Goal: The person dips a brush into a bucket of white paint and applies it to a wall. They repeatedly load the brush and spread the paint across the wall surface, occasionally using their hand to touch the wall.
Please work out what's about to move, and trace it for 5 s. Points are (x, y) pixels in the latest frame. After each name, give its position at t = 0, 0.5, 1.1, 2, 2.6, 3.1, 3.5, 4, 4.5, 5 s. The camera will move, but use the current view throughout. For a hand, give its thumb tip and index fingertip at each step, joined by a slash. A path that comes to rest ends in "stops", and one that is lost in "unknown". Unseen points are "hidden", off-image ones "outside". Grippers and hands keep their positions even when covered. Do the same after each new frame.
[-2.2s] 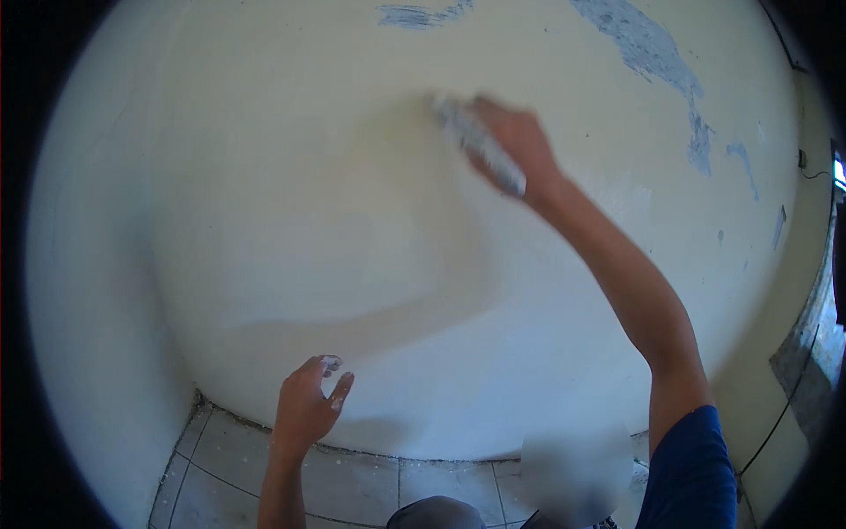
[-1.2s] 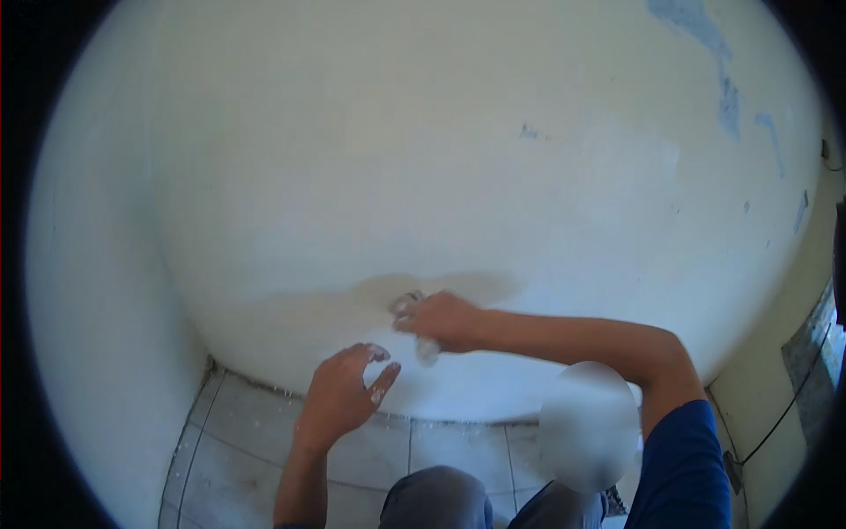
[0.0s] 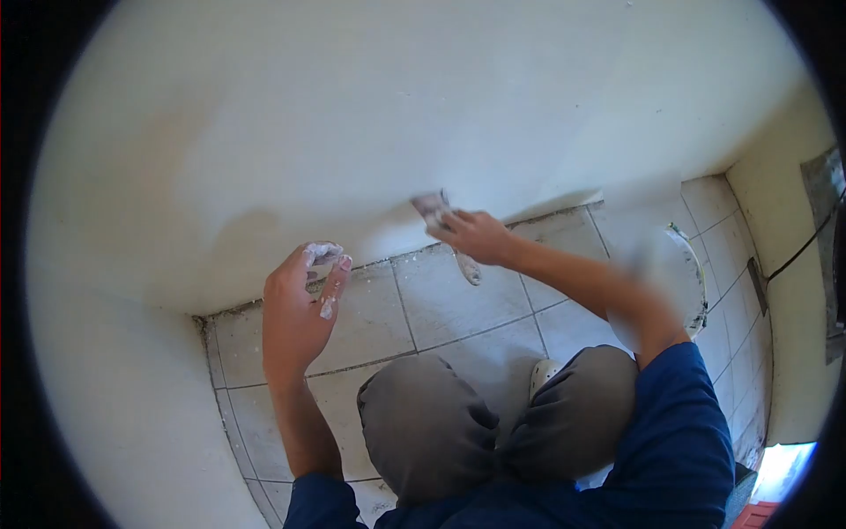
paint-covered brush: (446, 231) (666, 260) (678, 288) (692, 284) (680, 213) outside hidden hidden (132, 112) (125, 99)
left hand: (347, 262)/(335, 258) (583, 253)/(575, 240) (636, 318)/(652, 290) (618, 308)/(620, 293) (553, 269)/(540, 239) (240, 120)/(245, 112) (154, 146)/(153, 127) (141, 176)/(136, 157) (119, 246)/(109, 228) (126, 250)/(119, 237)
right hand: (455, 237)/(429, 227) (666, 274)/(670, 257) (669, 292)/(670, 282) (701, 282)/(693, 273) (693, 215)/(684, 197) outside unknown

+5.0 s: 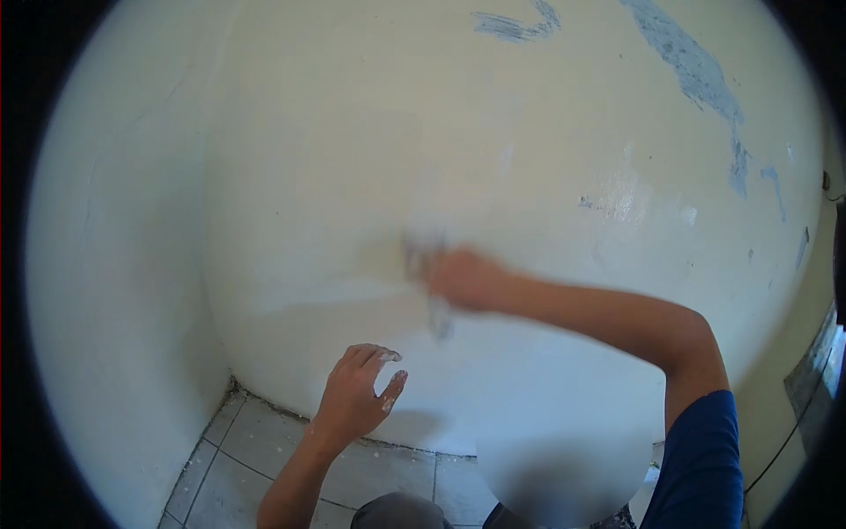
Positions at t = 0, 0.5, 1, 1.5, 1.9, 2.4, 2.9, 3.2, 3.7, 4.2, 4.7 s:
paint-covered brush: (431, 275) (594, 125) (527, 286) (493, 378) (598, 414) (665, 515) (670, 527) (668, 526) outside outside outside
paint bucket with yellow handle: (644, 495) (644, 495) (644, 495) (644, 495) (644, 495) (644, 495) (644, 495) (644, 495) (644, 495) (687, 499) (675, 503)
left hand: (401, 375)/(394, 361) (408, 371)/(404, 357) (386, 392)/(384, 378) (438, 375)/(434, 358) (476, 397)/(478, 385) (610, 497)/(608, 493) (648, 498)/(646, 491) (649, 495)/(648, 485) (687, 485)/(695, 472) (646, 514)/(662, 482) outside/(658, 485)
right hand: (434, 282)/(430, 276) (580, 138)/(572, 114) (532, 292)/(514, 270) (498, 379)/(482, 370) (593, 421)/(588, 392) (659, 512)/(666, 501) (663, 525)/(668, 518) (660, 524)/(668, 516) (665, 527)/(672, 519) outside/(672, 525) outside/(678, 526)

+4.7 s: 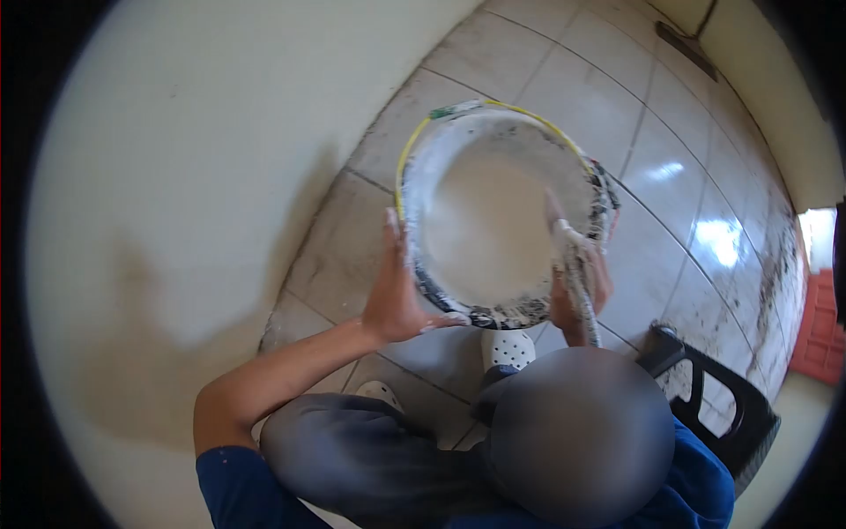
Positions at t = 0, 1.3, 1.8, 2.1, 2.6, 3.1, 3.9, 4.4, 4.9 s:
paint-covered brush: (571, 262) (531, 191) (542, 181) (537, 166) (341, 234) (291, 274) (316, 261) (305, 265) (210, 290)
paint bucket with yellow handle: (502, 216) (528, 179) stops
left hand: (462, 325)/(403, 222) (473, 268)/(464, 229) (400, 252)/(402, 252) (413, 259)/(406, 255) (342, 270)/(335, 263) (283, 327)/(277, 321) (315, 325)/(314, 323) (320, 328)/(318, 325) (325, 326)/(321, 323)
right hand: (560, 263)/(574, 239) (522, 205)/(521, 184) (527, 183)/(531, 166) (529, 164)/(536, 142) (339, 231)/(339, 211) (281, 272)/(286, 251) (308, 261)/(314, 242) (295, 269)/(300, 252) (206, 304)/(202, 271)

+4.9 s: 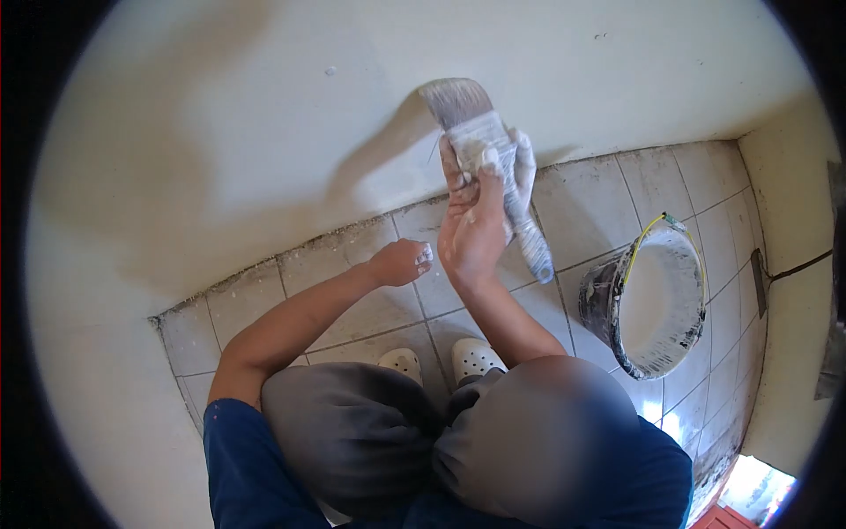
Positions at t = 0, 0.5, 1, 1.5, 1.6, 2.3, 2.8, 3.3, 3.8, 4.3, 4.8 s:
paint-covered brush: (489, 161) (474, 179) (444, 215) (658, 57) (550, 116) (564, 61) (677, 17) (489, 212) (476, 44) hidden (457, 205)
left hand: (426, 268)/(420, 261) (427, 272)/(422, 263) (425, 269)/(422, 261) (438, 274)/(435, 266) (437, 269)/(433, 261) (440, 266)/(435, 258) (442, 270)/(438, 263) (431, 268)/(427, 259) (429, 267)/(426, 258) (438, 277)/(434, 269) (425, 281)/(420, 270)
right hand: (472, 165)/(494, 137) (457, 163)/(475, 144) (436, 215)/(439, 202) (674, 59)/(664, 25) (555, 114)/(562, 97) (579, 54)/(576, 37) (687, 7)/outside (484, 203)/(486, 196) (441, 64)/(470, 40) unknown

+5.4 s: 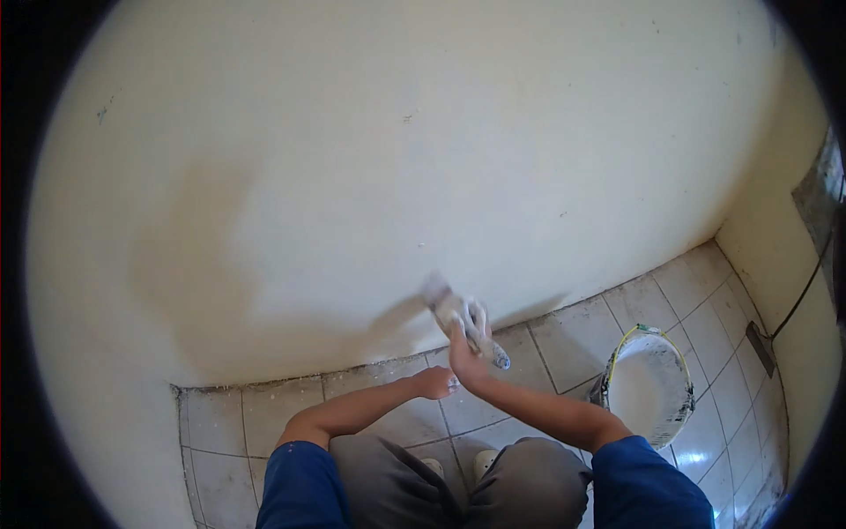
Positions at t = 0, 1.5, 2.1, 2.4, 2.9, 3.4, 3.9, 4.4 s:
paint-covered brush: (460, 315) (554, 305) (535, 336) (560, 286) (524, 344) (518, 339) (501, 349) (474, 354)
right hand: (456, 318)/(467, 305) (549, 301)/(551, 298) (531, 324)/(534, 320) (558, 283)/(562, 270) (522, 332)/(527, 328) (515, 336)/(519, 332) (497, 341)/(501, 337) (469, 347)/(473, 342)

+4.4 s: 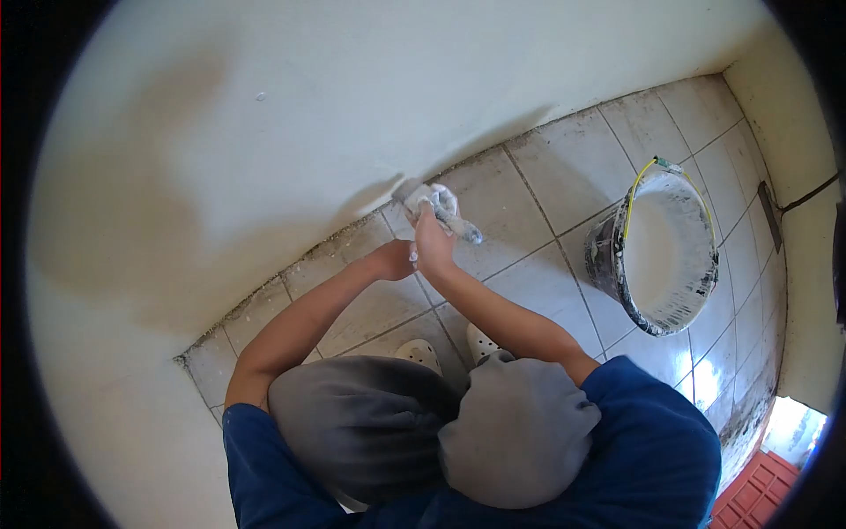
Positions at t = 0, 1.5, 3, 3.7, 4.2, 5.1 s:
paint-covered brush: (434, 206) (628, 177) (681, 275) (695, 269) (681, 262) (646, 250)
paint bucket with yellow handle: (653, 249) (653, 249) (642, 251) (635, 250) stops
left hand: (420, 266)/(417, 258) (433, 266)/(430, 258) (626, 217)/(609, 209) (624, 235)/(607, 229) (618, 232)/(600, 210) (619, 229)/(592, 197)
right hand: (423, 200)/(430, 189) (655, 202)/(649, 163) (672, 279)/(677, 259) (687, 275)/(695, 252) (668, 264)/(671, 247) (637, 259)/(635, 241)

